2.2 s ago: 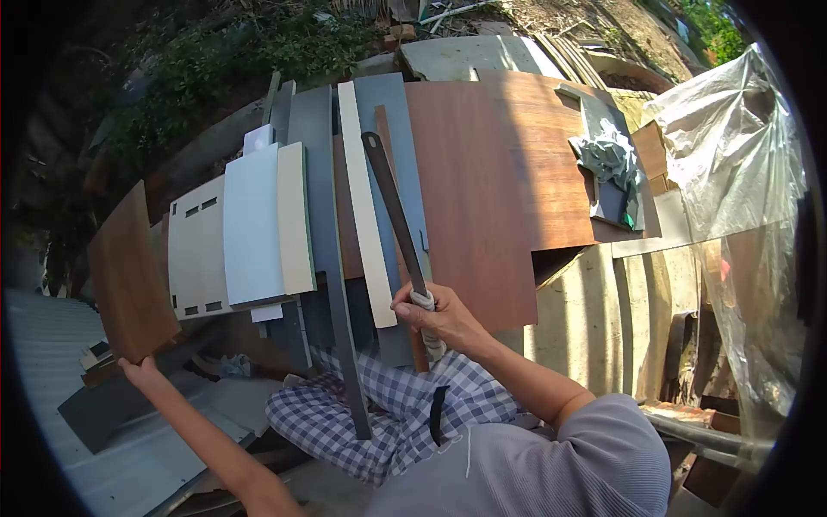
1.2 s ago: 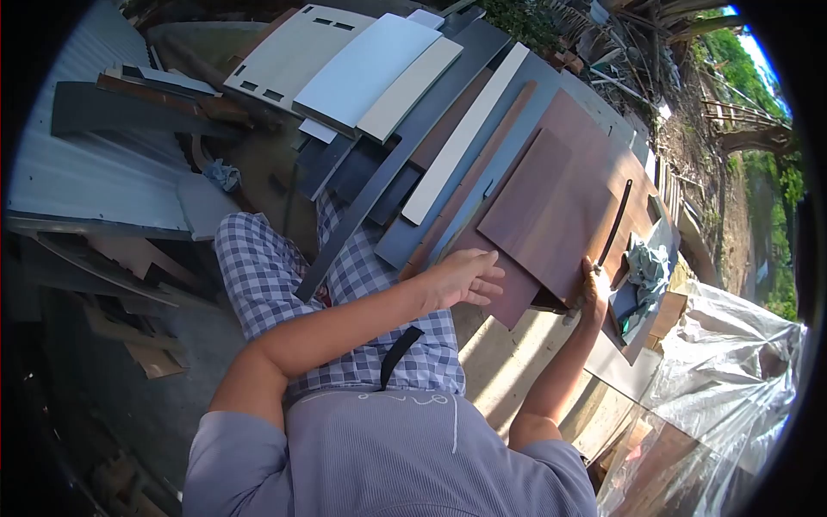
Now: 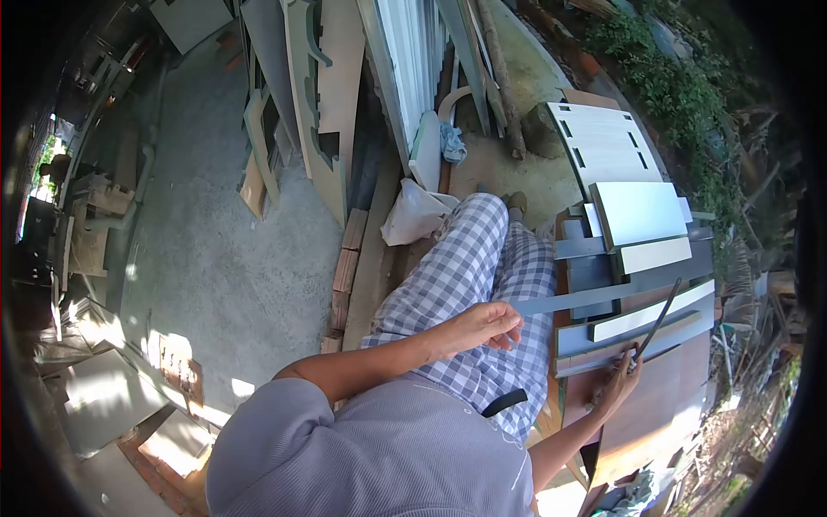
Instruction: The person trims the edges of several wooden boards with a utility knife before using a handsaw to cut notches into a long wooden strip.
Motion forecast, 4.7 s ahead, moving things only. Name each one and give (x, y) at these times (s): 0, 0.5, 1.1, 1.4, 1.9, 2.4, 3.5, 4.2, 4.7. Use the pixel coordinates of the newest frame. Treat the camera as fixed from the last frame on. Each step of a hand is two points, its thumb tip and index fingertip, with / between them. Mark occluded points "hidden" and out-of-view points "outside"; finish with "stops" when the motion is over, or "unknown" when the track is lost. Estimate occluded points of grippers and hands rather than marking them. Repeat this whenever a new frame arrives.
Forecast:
saw blade with wrapped handle: (649, 336) (647, 339) (650, 338) (649, 337) (651, 343) (651, 343) (652, 346) (649, 357) (599, 333)
long notched strip with green edge: (628, 346) (628, 346) (628, 346) (628, 346) (628, 346) (628, 346) (628, 346) (640, 315) (624, 299)
left hand: (518, 315)/(520, 327) (538, 311)/(541, 325) (449, 214)/(464, 225) (437, 232)/(449, 239) (467, 282)/(478, 290) (496, 301)/(504, 311) (592, 368)/(596, 349) (604, 323)/(601, 304) (570, 280)/(580, 263)
right hand: (630, 350)/(636, 342) (632, 350)/(636, 343) (632, 352)/(637, 346) (633, 352)/(636, 345) (635, 355)/(637, 348) (638, 359)/(639, 352) (641, 355)/(640, 348) (634, 367)/(636, 360) (576, 372)/(596, 354)

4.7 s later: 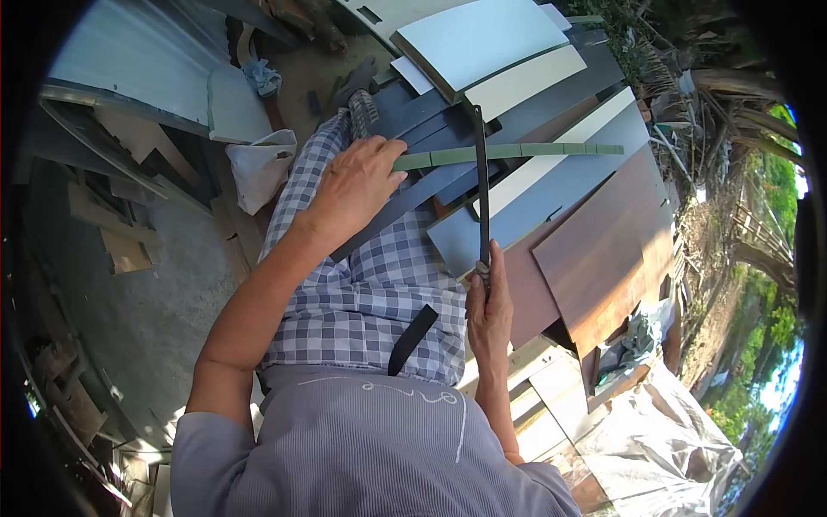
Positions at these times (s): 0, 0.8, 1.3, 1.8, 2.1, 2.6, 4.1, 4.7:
saw blade with wrapped handle: (485, 213) (460, 212) (454, 189) (456, 194) (458, 199) (456, 208) (493, 175) (493, 207)
long notched strip with green edge: (507, 151) (511, 155) (509, 157) (510, 164) (511, 162) (510, 161) (505, 144) (471, 158)
left hand: (398, 172)/(402, 142) (424, 190)/(423, 167) (422, 195)/(423, 168) (423, 195)/(425, 172) (425, 194)/(423, 173) (423, 193)/(420, 172) (422, 176)/(415, 154) (422, 181)/(417, 161)
right hand: (475, 277)/(493, 242) (460, 274)/(470, 236) (458, 258)/(466, 219) (459, 260)/(468, 222) (461, 275)/(478, 235) (463, 283)/(473, 245) (488, 254)/(509, 217) (488, 281)/(505, 248)

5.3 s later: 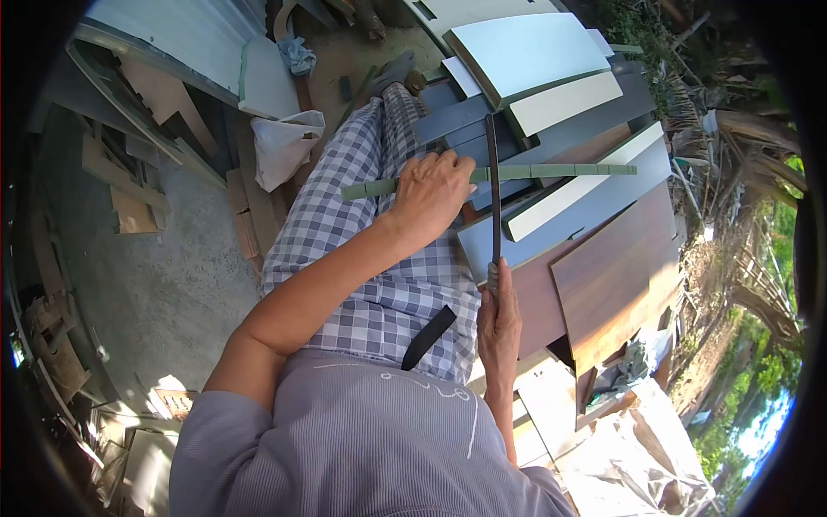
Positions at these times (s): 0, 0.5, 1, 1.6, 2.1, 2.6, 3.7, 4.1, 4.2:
saw blade with wrapped handle: (496, 217) (495, 202) (491, 199) (488, 200) (486, 202) (515, 212) (505, 181) (503, 200) (505, 175)
long notched strip with green edge: (501, 172) (500, 173) (498, 174) (503, 182) (495, 167) (487, 158) (479, 165) stops
left hand: (469, 189)/(464, 171) (470, 190)/(466, 173) (470, 190)/(464, 175) (475, 197)/(470, 181) (466, 184)/(461, 168) (460, 174)/(455, 155) (480, 179)/(476, 165) stops
right hand: (487, 294)/(502, 260) (482, 278)/(499, 244) (481, 272)/(496, 236) unknown

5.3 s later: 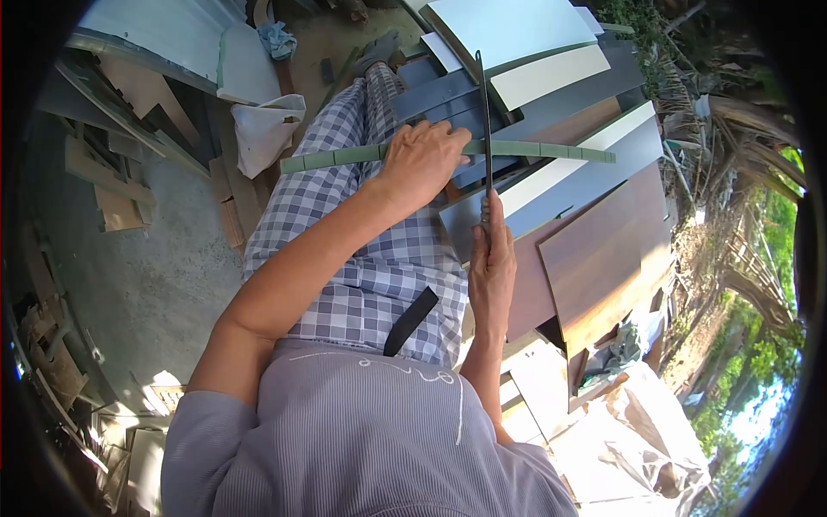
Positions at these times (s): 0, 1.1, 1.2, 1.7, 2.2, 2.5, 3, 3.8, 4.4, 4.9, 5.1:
saw blade with wrapped handle: (488, 153) (476, 172) (476, 194) (480, 190) (506, 174) (542, 203) (528, 217) (527, 211) (534, 185) (534, 184) (527, 200)
long notched strip with green edge: (457, 146) (441, 151) (440, 147) (446, 156) stops
left hand: (462, 162)/(459, 146) (449, 164)/(442, 147) (448, 161)/(443, 146) (453, 170)/(450, 155) (448, 166)/(445, 149) (453, 171)/(454, 148) (519, 172)/(520, 163) stops
right hand: (480, 236)/(495, 198) (466, 251)/(479, 214) (465, 271)/(478, 235) (467, 267)/(480, 233) (481, 253)/(501, 219) (509, 276)/(533, 248) (496, 287)/(521, 258) (497, 280)/(520, 252) (506, 253)/(529, 223) (503, 250)/(529, 221) (494, 265)/(520, 238)

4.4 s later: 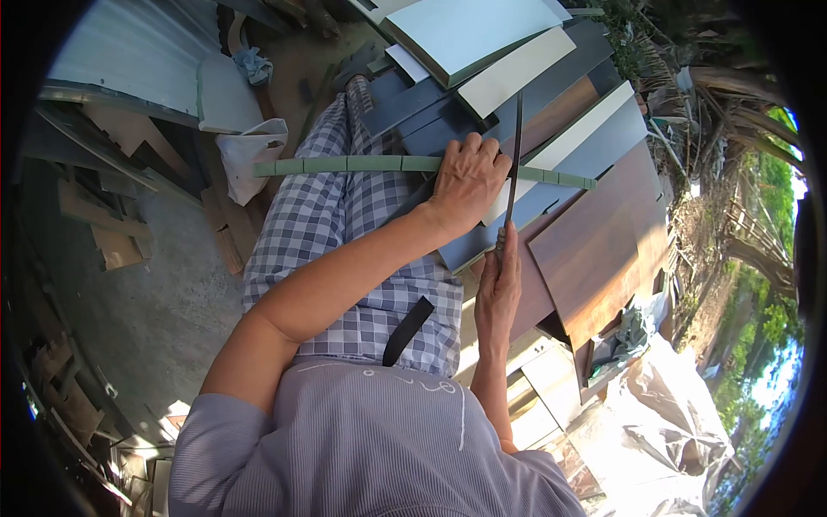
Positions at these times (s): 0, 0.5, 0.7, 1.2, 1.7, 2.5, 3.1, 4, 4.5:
saw blade with wrapped handle: (513, 185) (513, 184) (509, 200) (511, 197) (512, 192) (514, 190) (525, 192) (512, 217) (507, 235)
long notched strip with green edge: (429, 164) (429, 163) (427, 164) (429, 162) (430, 163) (455, 166) (462, 177) (439, 168) (437, 170)
left hand: (496, 174)/(494, 167) (495, 172)/(497, 166) (492, 172)/(495, 166) (493, 171)/(495, 166) (493, 172)/(495, 165) (502, 181)/(502, 166) (507, 192)/(510, 176) stops
right hand: (492, 256)/(513, 223) (490, 253)/(512, 222) (483, 269)/(505, 239) (484, 266)/(506, 236) (489, 261)/(509, 229) (490, 270)/(511, 238) (494, 261)/(516, 229) (484, 286)/(506, 256) (478, 301)/(500, 275)

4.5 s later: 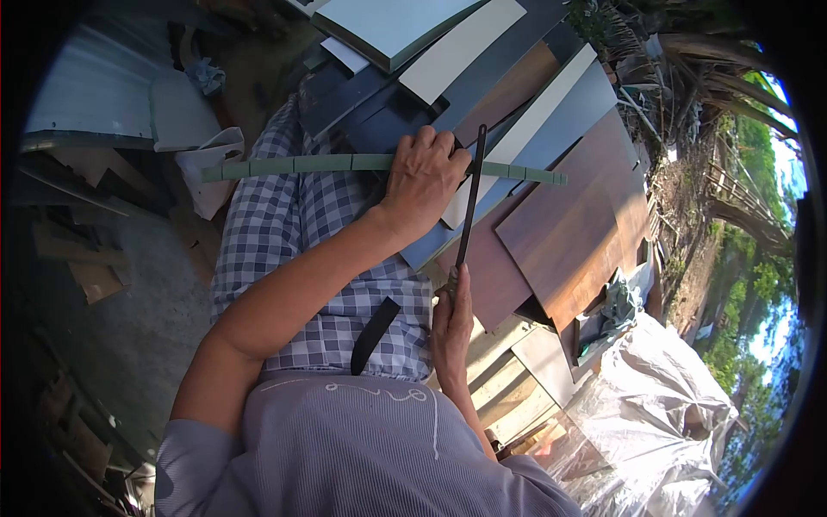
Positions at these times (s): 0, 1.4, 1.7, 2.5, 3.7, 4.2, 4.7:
saw blade with wrapped handle: (468, 222) (509, 204) (513, 188) (516, 151) (518, 147) (516, 154) (511, 179)
left hand: (457, 175)/(459, 160) (494, 171)/(494, 167) stops
right hand: (444, 295)/(464, 266) (486, 276)/(513, 246) (491, 262)/(511, 229) (497, 226)/(520, 193) (494, 220)/(519, 187) (494, 225)/(520, 192) (488, 251)/(511, 219)

